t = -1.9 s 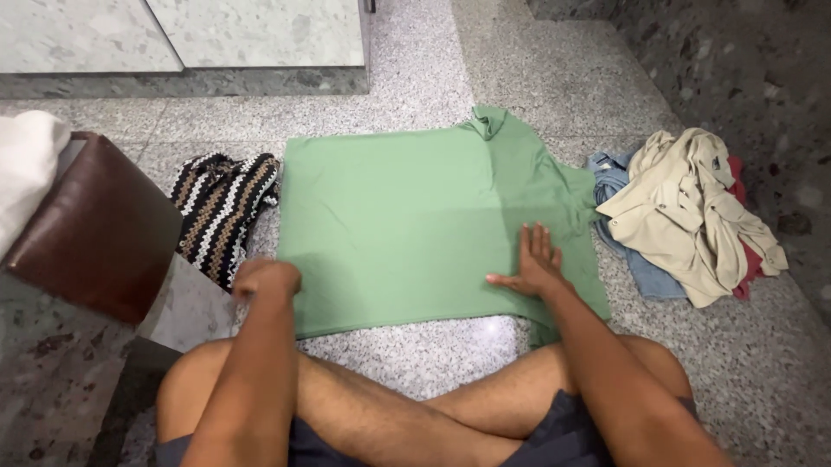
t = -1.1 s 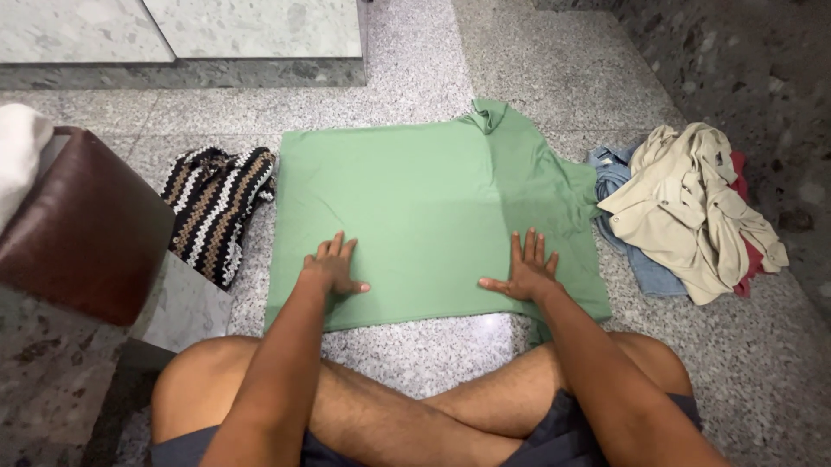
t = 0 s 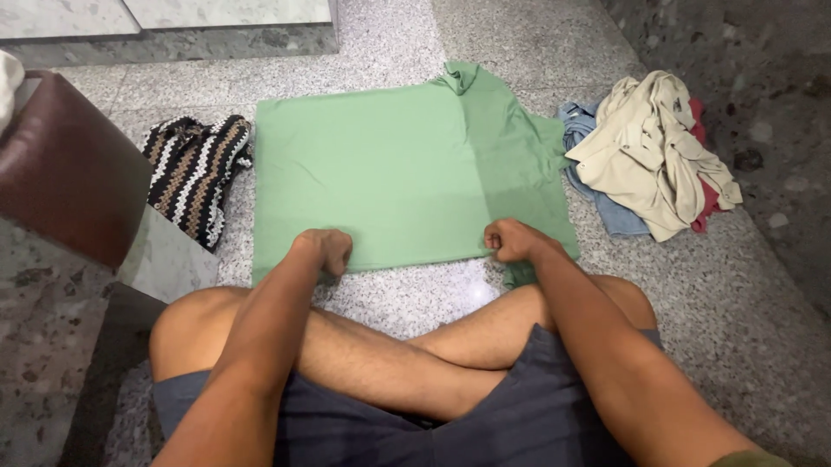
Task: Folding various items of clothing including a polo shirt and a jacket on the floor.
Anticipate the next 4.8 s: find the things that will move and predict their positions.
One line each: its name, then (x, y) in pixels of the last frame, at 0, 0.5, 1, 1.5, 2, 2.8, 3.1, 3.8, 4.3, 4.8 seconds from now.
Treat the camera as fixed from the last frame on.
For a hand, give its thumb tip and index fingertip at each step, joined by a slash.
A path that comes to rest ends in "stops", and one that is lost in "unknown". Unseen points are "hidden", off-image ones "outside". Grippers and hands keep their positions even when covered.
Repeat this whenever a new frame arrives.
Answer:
left hand: (335, 269)/(337, 268) (333, 270)/(332, 257) (325, 268)/(323, 259) (318, 268)/(317, 261) (337, 260)/(328, 256) (537, 273)/(528, 263) (516, 249)/(519, 246) (502, 216)/(496, 211) (497, 256)/(484, 230) (477, 283)/(475, 270)
right hand: (495, 258)/(491, 249) (507, 254)/(503, 240) (526, 250)/(525, 239) (558, 229)/(561, 228) (563, 238)/(569, 242) (550, 226)/(547, 234) (567, 209)/(579, 220) (553, 226)/(553, 226) (552, 229)/(548, 220) (509, 234)/(493, 213)

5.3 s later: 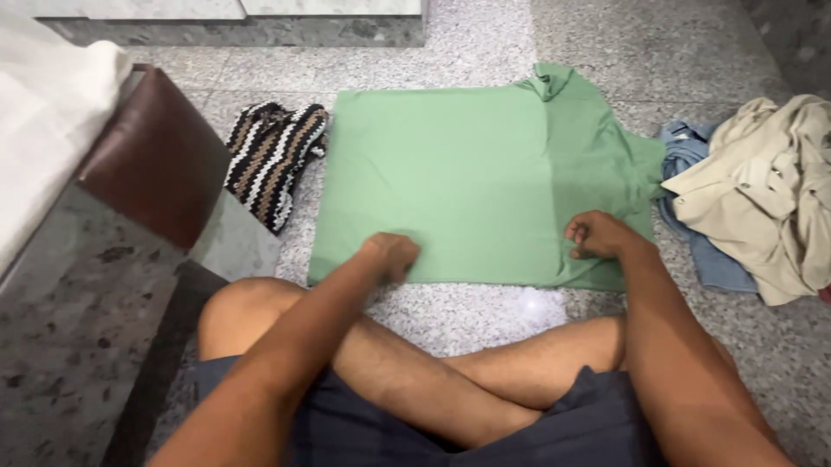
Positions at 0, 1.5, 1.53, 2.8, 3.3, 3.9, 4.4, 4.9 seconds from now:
green polo shirt: (486, 185) (468, 169) (469, 169) (470, 174) (458, 178) stops
left hand: (397, 278)/(400, 270) (319, 220)/(309, 234) (320, 218)/(310, 233) (326, 232)/(306, 235) (384, 232)/(385, 200) (408, 258)/(406, 240) (366, 255)/(366, 248) (361, 278)/(361, 276)
right hand: (574, 258)/(570, 239) (595, 190)/(593, 180) (596, 189)/(594, 179) (551, 219)/(581, 196) (547, 226)/(582, 199) (509, 245)/(510, 204) (564, 269)/(563, 248) (570, 281)/(568, 281)

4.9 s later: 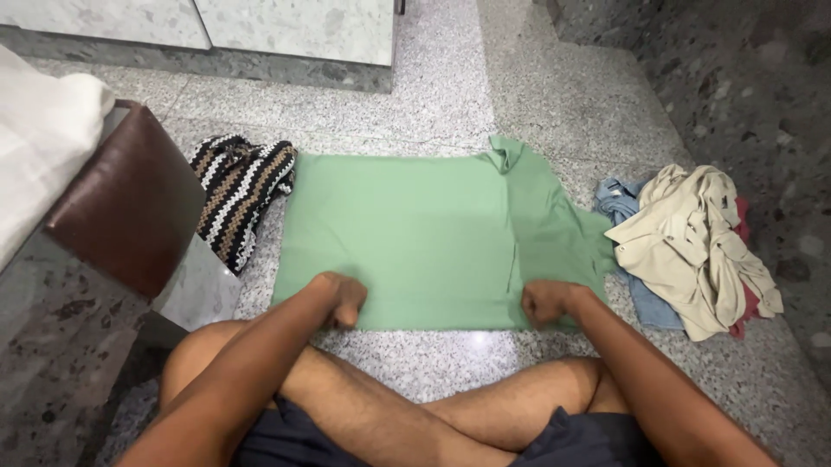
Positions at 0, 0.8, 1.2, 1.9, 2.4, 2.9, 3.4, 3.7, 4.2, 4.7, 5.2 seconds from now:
green polo shirt: (441, 243) (441, 243) (438, 230) (442, 243) (444, 254) (445, 266) (446, 272) (448, 274) (434, 282) stops
left hand: (338, 322)/(338, 319) (324, 188)/(334, 174) (331, 196)/(338, 179) (336, 179)/(337, 171) (327, 183)/(333, 174) (321, 191)/(325, 188) (319, 197)/(318, 196) (332, 205)/(329, 193) (491, 191)/(488, 183) (497, 196)/(495, 190) (497, 198)/(489, 189)
right hand: (539, 322)/(537, 321) (526, 176)/(505, 163) (526, 174)/(524, 174) (540, 213)/(533, 203) (543, 216)/(545, 205) (535, 244)/(536, 230) (553, 257)/(539, 242) (548, 257)/(539, 253) (554, 207)/(539, 179) (561, 194)/(562, 189) (564, 196)/(579, 195)

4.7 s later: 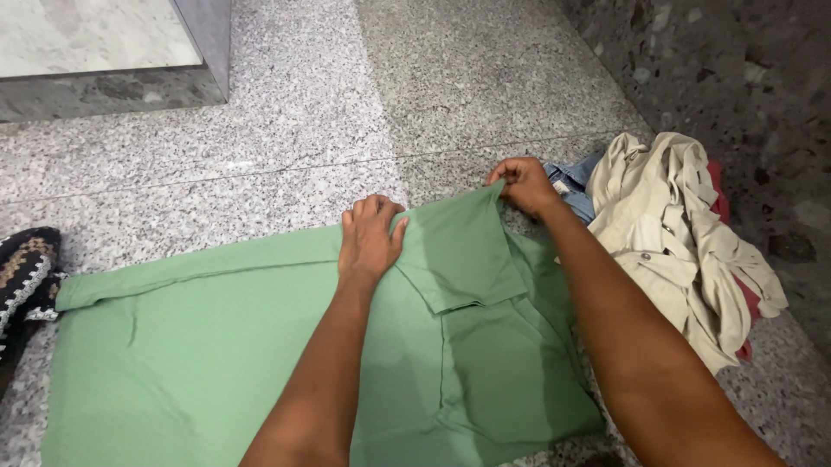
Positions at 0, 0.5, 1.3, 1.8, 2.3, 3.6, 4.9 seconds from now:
green polo shirt: (344, 357) (345, 358) (344, 357) (344, 357) (344, 357) (340, 370) (296, 446)
left hand: (406, 221)/(402, 210) (407, 223)/(394, 211) (413, 234)/(408, 204) (417, 229)/(409, 196) (417, 229)/(408, 196) (170, 282)/(172, 252) (100, 361)/(107, 339)
right hand: (492, 188)/(491, 183) (496, 187)/(514, 185) (455, 230)/(488, 186) (419, 235)/(441, 202) (422, 233)/(480, 205) (481, 218)/(462, 200) (494, 287)/(488, 271)

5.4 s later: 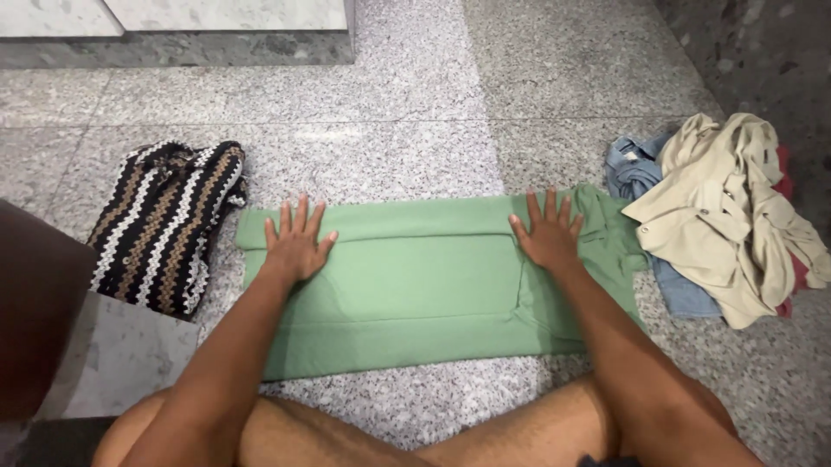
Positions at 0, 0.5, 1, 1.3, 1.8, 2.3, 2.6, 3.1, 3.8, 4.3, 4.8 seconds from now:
green polo shirt: (439, 279) (439, 279) (439, 279) (439, 279) (424, 256) (428, 232) (430, 231) (429, 230) (433, 227) stops
left hand: (334, 232)/(318, 201) (333, 227)/(317, 192) (337, 244)/(342, 224) (322, 305)/(315, 292) (280, 323)/(282, 308) (272, 273)/(275, 270) (281, 250)/(273, 251) (275, 237)/(266, 234) (349, 253)/(342, 221) (301, 229)/(276, 218) (274, 222)/(238, 224)
right hand: (511, 220)/(532, 190) (507, 212)/(528, 184) (519, 243)/(522, 236) (558, 312)/(566, 286) (575, 297)/(567, 284) (580, 250)/(575, 237) (583, 231)/(582, 216) (591, 225)/(596, 207) (516, 236)/(539, 206) (505, 235)/(525, 203) (500, 240)/(516, 208)

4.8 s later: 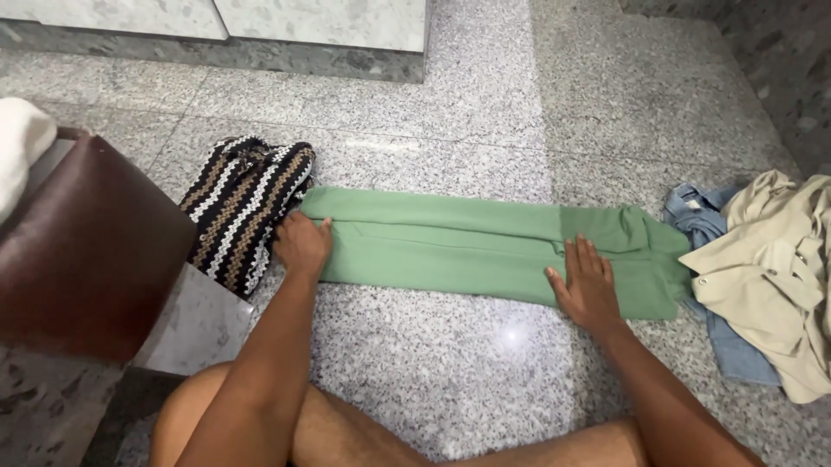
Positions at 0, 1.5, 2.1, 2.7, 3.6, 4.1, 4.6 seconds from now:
left hand: (329, 222)/(296, 218) (332, 220)/(307, 226) (344, 231)/(317, 227) (322, 214)/(311, 213) (346, 211)/(346, 191) (387, 248)/(378, 222) (434, 227)/(434, 224)
right hand: (550, 272)/(571, 241) (557, 274)/(576, 242) (557, 272)/(575, 242) (557, 272)/(576, 241) (471, 241)/(522, 227) (479, 234)/(525, 219) (534, 200)/(567, 197)

